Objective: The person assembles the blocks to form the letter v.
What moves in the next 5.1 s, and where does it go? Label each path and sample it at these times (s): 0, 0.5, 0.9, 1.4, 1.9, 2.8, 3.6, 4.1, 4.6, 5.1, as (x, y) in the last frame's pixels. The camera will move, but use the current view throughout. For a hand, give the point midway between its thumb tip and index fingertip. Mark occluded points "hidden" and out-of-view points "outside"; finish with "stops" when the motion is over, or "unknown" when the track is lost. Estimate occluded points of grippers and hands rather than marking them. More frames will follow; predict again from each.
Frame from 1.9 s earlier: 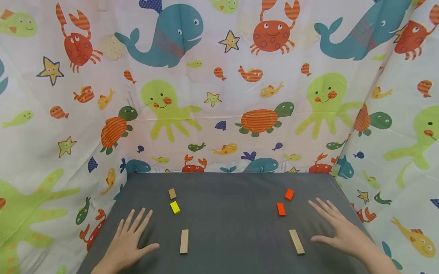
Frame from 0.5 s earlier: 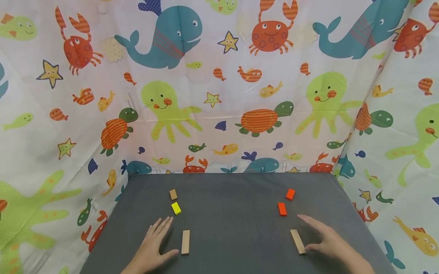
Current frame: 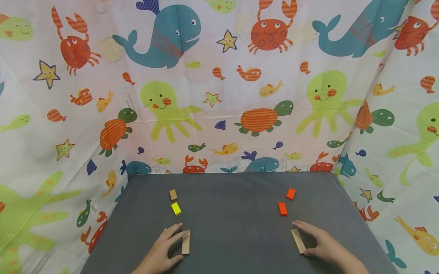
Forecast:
long plain wooden block: (186, 242) (186, 242) (186, 243) (187, 243) (189, 241) (205, 229) (220, 226) (223, 225) stops
left hand: (190, 242) (192, 247) (192, 249) (192, 250) (196, 248) (212, 235) (226, 231) (229, 230) (229, 234) (228, 234)

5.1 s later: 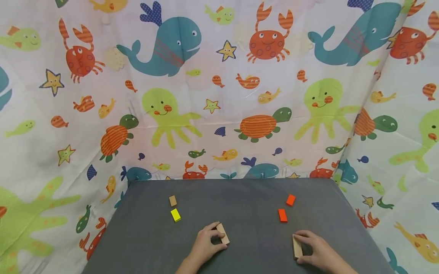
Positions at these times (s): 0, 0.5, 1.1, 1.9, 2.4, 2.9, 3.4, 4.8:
long plain wooden block: (297, 246) (294, 239) (279, 230) (263, 227) (254, 227) (245, 229) (238, 232) (235, 233)
right hand: (293, 247) (289, 238) (276, 229) (260, 225) (252, 226) (243, 228) (237, 230) (233, 233)

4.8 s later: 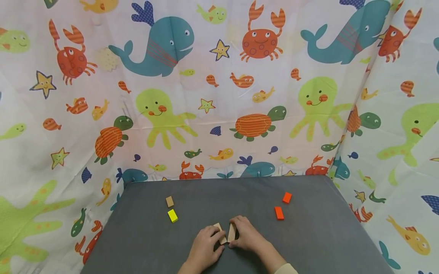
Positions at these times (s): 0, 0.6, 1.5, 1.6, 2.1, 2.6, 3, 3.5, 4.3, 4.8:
right hand: (231, 232) (231, 232) (231, 230) (231, 228) (243, 217) (254, 210) (264, 207) (273, 208) (277, 212) (275, 211)

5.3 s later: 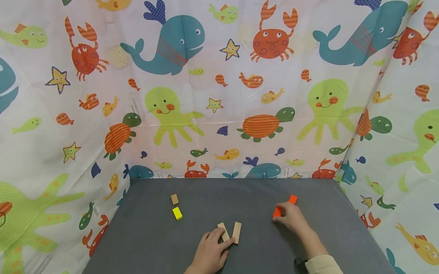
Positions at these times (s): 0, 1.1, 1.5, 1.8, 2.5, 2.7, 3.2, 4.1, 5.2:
small red block: (278, 212) (258, 208) (253, 208) (249, 208) (241, 212) (241, 212) (240, 214) stops
right hand: (275, 212) (257, 207) (252, 207) (247, 208) (240, 211) (239, 212) (238, 214) (240, 209) (257, 197)

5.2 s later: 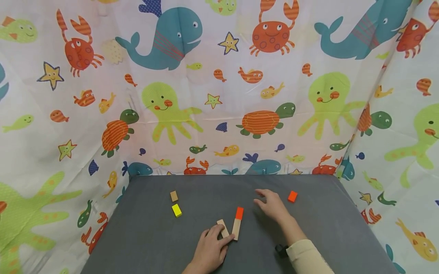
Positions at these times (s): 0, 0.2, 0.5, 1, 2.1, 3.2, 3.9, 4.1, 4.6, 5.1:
small red block: (293, 196) (293, 196) (293, 196) hidden (290, 197) (284, 194) (276, 193) (274, 192) (269, 192) (265, 192)
right hand: (256, 195) (258, 193) (262, 192) (275, 192) (289, 195) (283, 192) (275, 191) (273, 191) (268, 190) (265, 190)

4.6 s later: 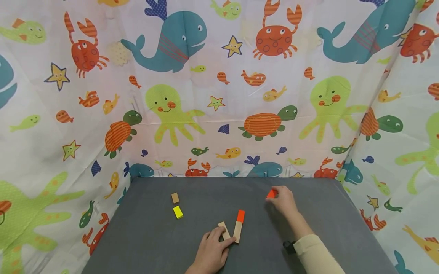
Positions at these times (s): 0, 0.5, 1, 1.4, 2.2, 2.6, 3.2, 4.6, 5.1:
small red block: (271, 194) (267, 194) (262, 196) (258, 196) (251, 198) (247, 200) (243, 203) stops
right hand: (270, 193) (266, 193) (261, 194) (258, 195) (250, 196) (246, 199) (242, 201) (241, 200) (242, 206)

